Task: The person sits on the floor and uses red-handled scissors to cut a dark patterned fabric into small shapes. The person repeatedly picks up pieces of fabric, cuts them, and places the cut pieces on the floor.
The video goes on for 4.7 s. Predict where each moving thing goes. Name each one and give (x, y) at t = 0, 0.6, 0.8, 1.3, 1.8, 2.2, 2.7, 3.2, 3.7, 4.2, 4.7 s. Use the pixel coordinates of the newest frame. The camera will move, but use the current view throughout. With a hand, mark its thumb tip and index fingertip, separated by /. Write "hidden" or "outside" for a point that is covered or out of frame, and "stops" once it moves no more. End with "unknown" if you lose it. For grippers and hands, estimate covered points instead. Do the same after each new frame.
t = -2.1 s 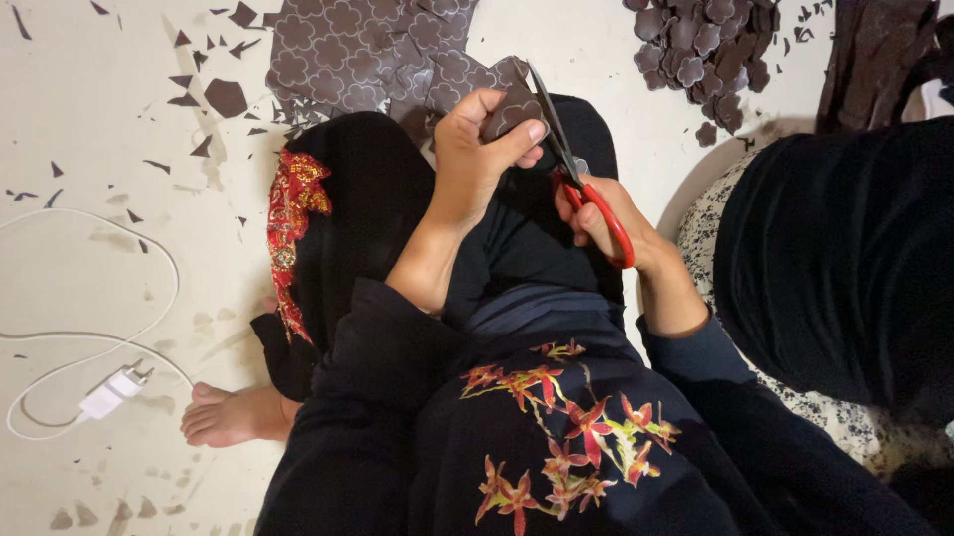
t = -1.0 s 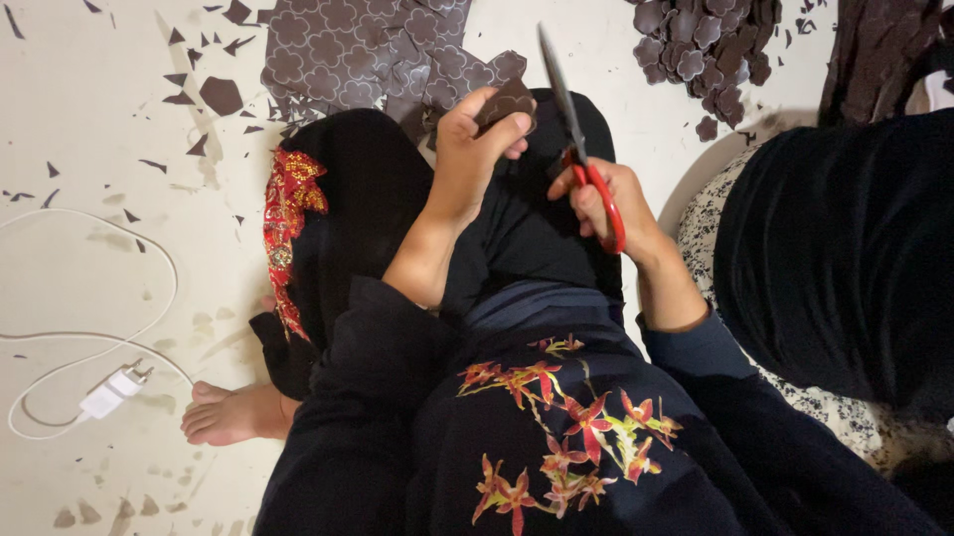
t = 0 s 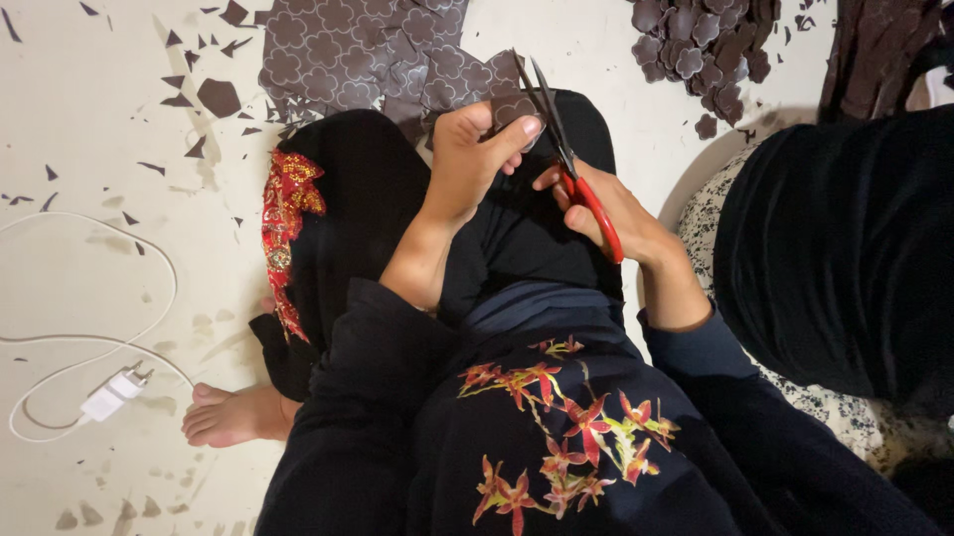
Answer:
right hand: (572, 215)/(547, 188) (583, 218)/(581, 213) (587, 213)/(592, 216) (579, 202)/(589, 216) (583, 212)/(548, 197) (589, 210)/(569, 216) (589, 212)/(550, 214) (594, 211)/(578, 224) (592, 206)/(583, 228) (577, 212)/(566, 182) (588, 214)/(557, 197)

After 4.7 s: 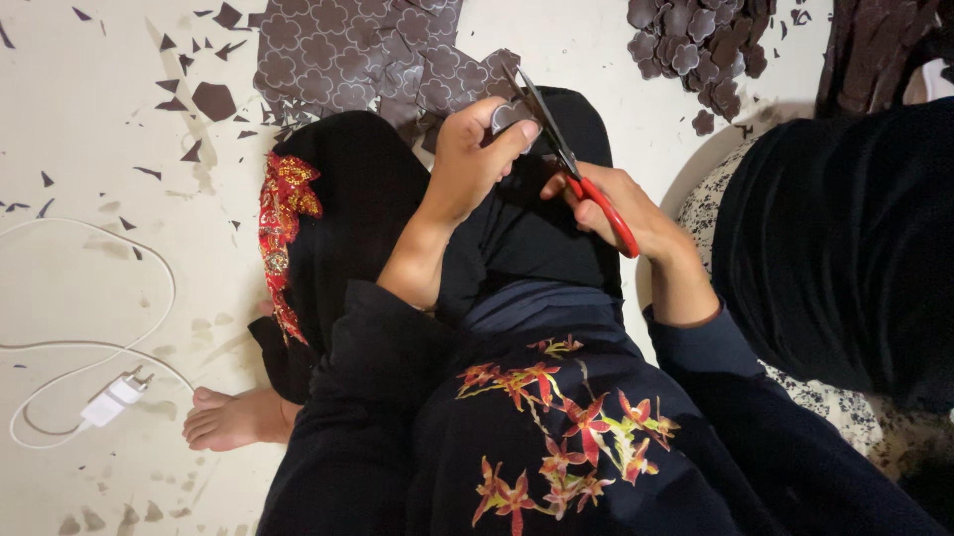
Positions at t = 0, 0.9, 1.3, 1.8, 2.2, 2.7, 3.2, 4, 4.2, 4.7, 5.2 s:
red-handled scissors: (571, 167) (560, 173) (559, 173) (580, 171) (582, 170) (581, 175) (578, 171) (586, 94) (581, 90) (593, 86) (586, 93)
small brown flower-outlined fabric piece: (511, 118) (505, 119) (503, 118) (503, 125) (505, 127) (506, 128) (505, 127) (538, 122) (536, 125) (497, 92) (468, 90)
left hand: (529, 128)/(521, 143) (524, 126)/(513, 142) (522, 126)/(513, 141) (520, 132)/(509, 145) (520, 138)/(512, 150) (522, 139)/(509, 153) (519, 138)/(512, 148) (529, 133)/(531, 141) (520, 119)/(531, 128) (486, 97)/(484, 83) (452, 71)/(469, 83)
right hand: (585, 212)/(554, 195) (580, 213)/(572, 218) (575, 210)/(569, 220) (597, 211)/(605, 218) (591, 205)/(602, 220) (608, 212)/(589, 222) (598, 194)/(595, 226) (554, 119)/(560, 124) (550, 121)/(556, 124) (582, 118)/(556, 99) (575, 118)/(569, 98)

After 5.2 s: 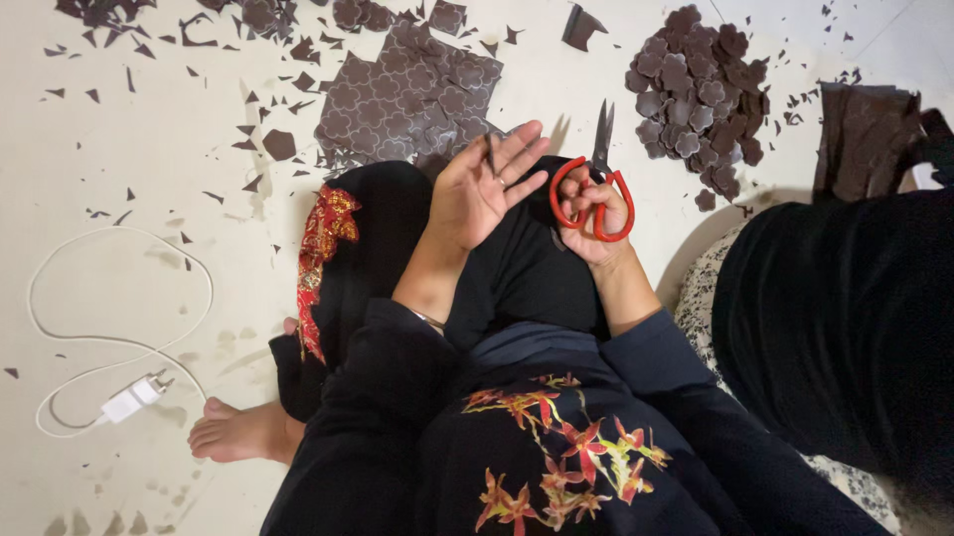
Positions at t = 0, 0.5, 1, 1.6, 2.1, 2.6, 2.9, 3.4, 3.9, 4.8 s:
small brown flower-outlined fabric piece: (492, 155) (480, 175) (477, 181) (477, 178) (476, 178) (476, 175) (477, 175) (478, 176) (481, 159) hidden
left hand: (480, 139)/(493, 150) (467, 156)/(479, 165) (468, 157)/(480, 171) (467, 162)/(480, 165) (465, 163)/(477, 164) (463, 158)/(477, 159) (464, 158)/(478, 161) (463, 158)/(479, 161) (462, 152)/(476, 148) (400, 26)/(384, 6)
right hand: (587, 187)/(582, 170) (586, 190)/(579, 171) (584, 193)/(579, 175) (584, 195)/(579, 177) (584, 196)/(578, 179) (584, 205)/(576, 180) (588, 203)/(589, 192) (590, 205)/(586, 189) (591, 203)/(587, 187) (599, 195)/(599, 185)

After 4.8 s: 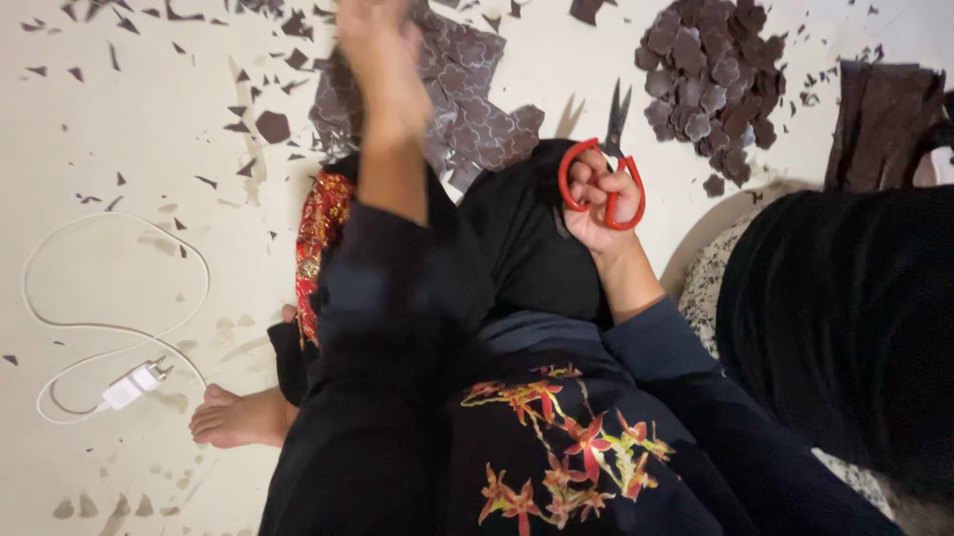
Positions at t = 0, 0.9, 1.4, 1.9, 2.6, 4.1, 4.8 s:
red-handled scissors: (610, 150) (626, 146) (600, 185) (566, 210) (562, 229) (589, 236) (582, 243)
small brown flower-outlined fabric piece: hidden (554, 221) (519, 145) (524, 151) (529, 170) (535, 180) (536, 190)
left hand: outside (555, 202)/(556, 194) (520, 157)/(516, 139) (533, 165)/(531, 147) (542, 179)/(530, 163) (543, 185)/(547, 188) (550, 190)/(533, 216)
right hand: (604, 179)/(605, 168) (638, 155)/(597, 160) (577, 211)/(568, 206) (546, 244)/(538, 228) (554, 281)/(526, 243) (610, 289)/(562, 247) (619, 293)/(564, 279)

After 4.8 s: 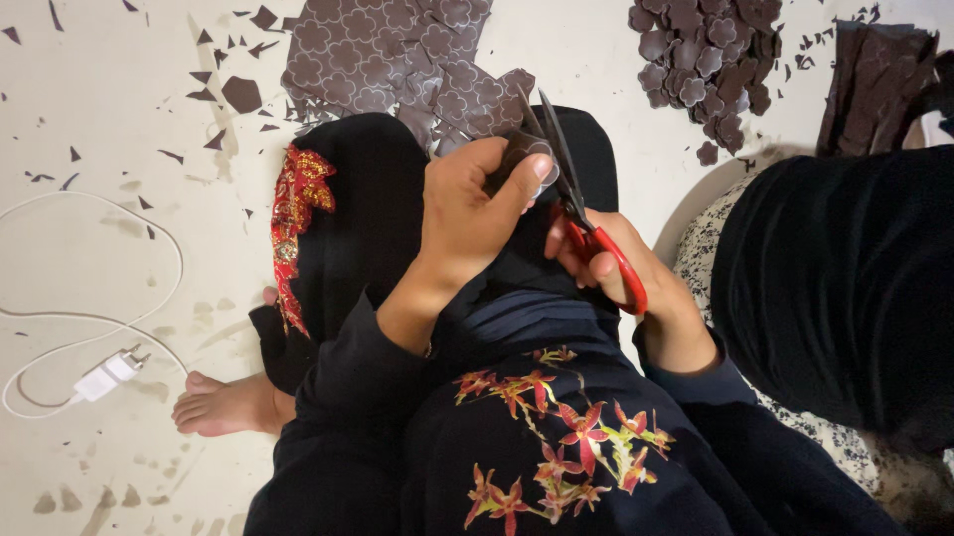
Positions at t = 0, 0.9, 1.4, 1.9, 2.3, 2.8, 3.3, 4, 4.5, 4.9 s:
red-handled scissors: (577, 214) (617, 174) (633, 162) (572, 201) (566, 200) (568, 205) (570, 206) (569, 206) (579, 205) (588, 205)
small brown flower-outlined fabric piece: (529, 158) (537, 215) (550, 172) (522, 145) (522, 147) (524, 152) stops
left hand: (544, 157)/(526, 186) (553, 232)/(521, 227) (565, 175)/(560, 176) (539, 155)/(535, 146) (540, 156)/(535, 149) (541, 161)/(533, 160) (541, 164)/(534, 163) (538, 164)/(529, 165) (535, 166)/(531, 159) (532, 168)/(529, 160)
right hand: (616, 264)/(557, 253) (569, 218)/(574, 206) (589, 186)/(580, 189) (569, 245)/(544, 212) (576, 250)/(541, 221) (593, 251)/(556, 239) (607, 258)/(538, 232) (599, 260)/(561, 246) (614, 259)/(582, 247) (626, 255)/(608, 250)

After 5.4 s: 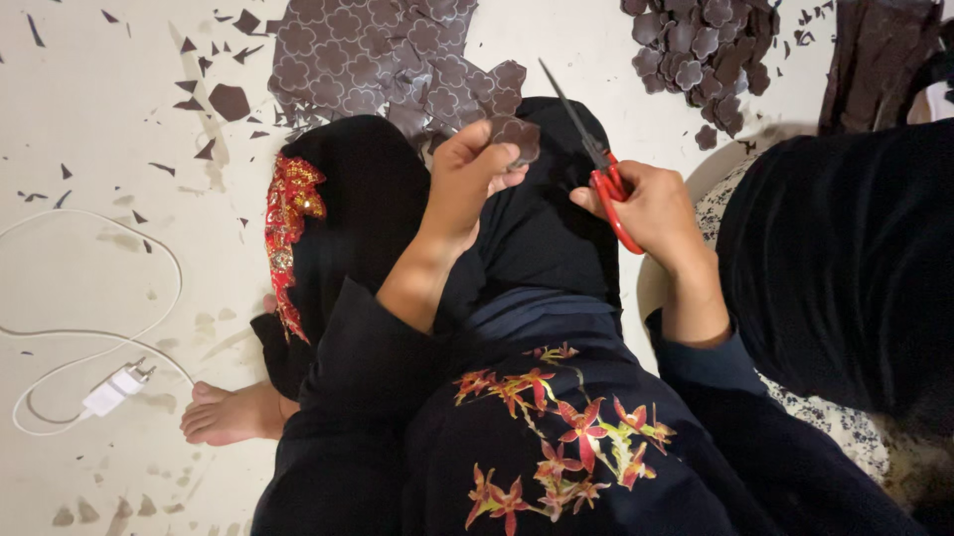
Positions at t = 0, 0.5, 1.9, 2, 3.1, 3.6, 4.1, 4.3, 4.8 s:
red-handled scissors: (601, 161) (615, 148) (567, 193) (563, 194) (543, 194) (542, 186) (544, 187) (548, 185) (555, 187)
small brown flower-outlined fabric piece: (514, 140) (504, 133) (498, 120) stops
left hand: (511, 146)/(522, 140) (505, 142)/(507, 121) (505, 129)/(504, 106) (505, 128)/(504, 105) (503, 124)/(498, 96) (509, 126)/(503, 97) (507, 128)/(496, 100) stops
right hand: (580, 200)/(611, 197) (597, 177)/(590, 157) (556, 235)/(552, 213) (555, 240)/(550, 212) (549, 248)/(532, 215) (555, 243)/(526, 211) (564, 245)/(531, 216) (576, 246)/(540, 220) (585, 243)/(553, 222)

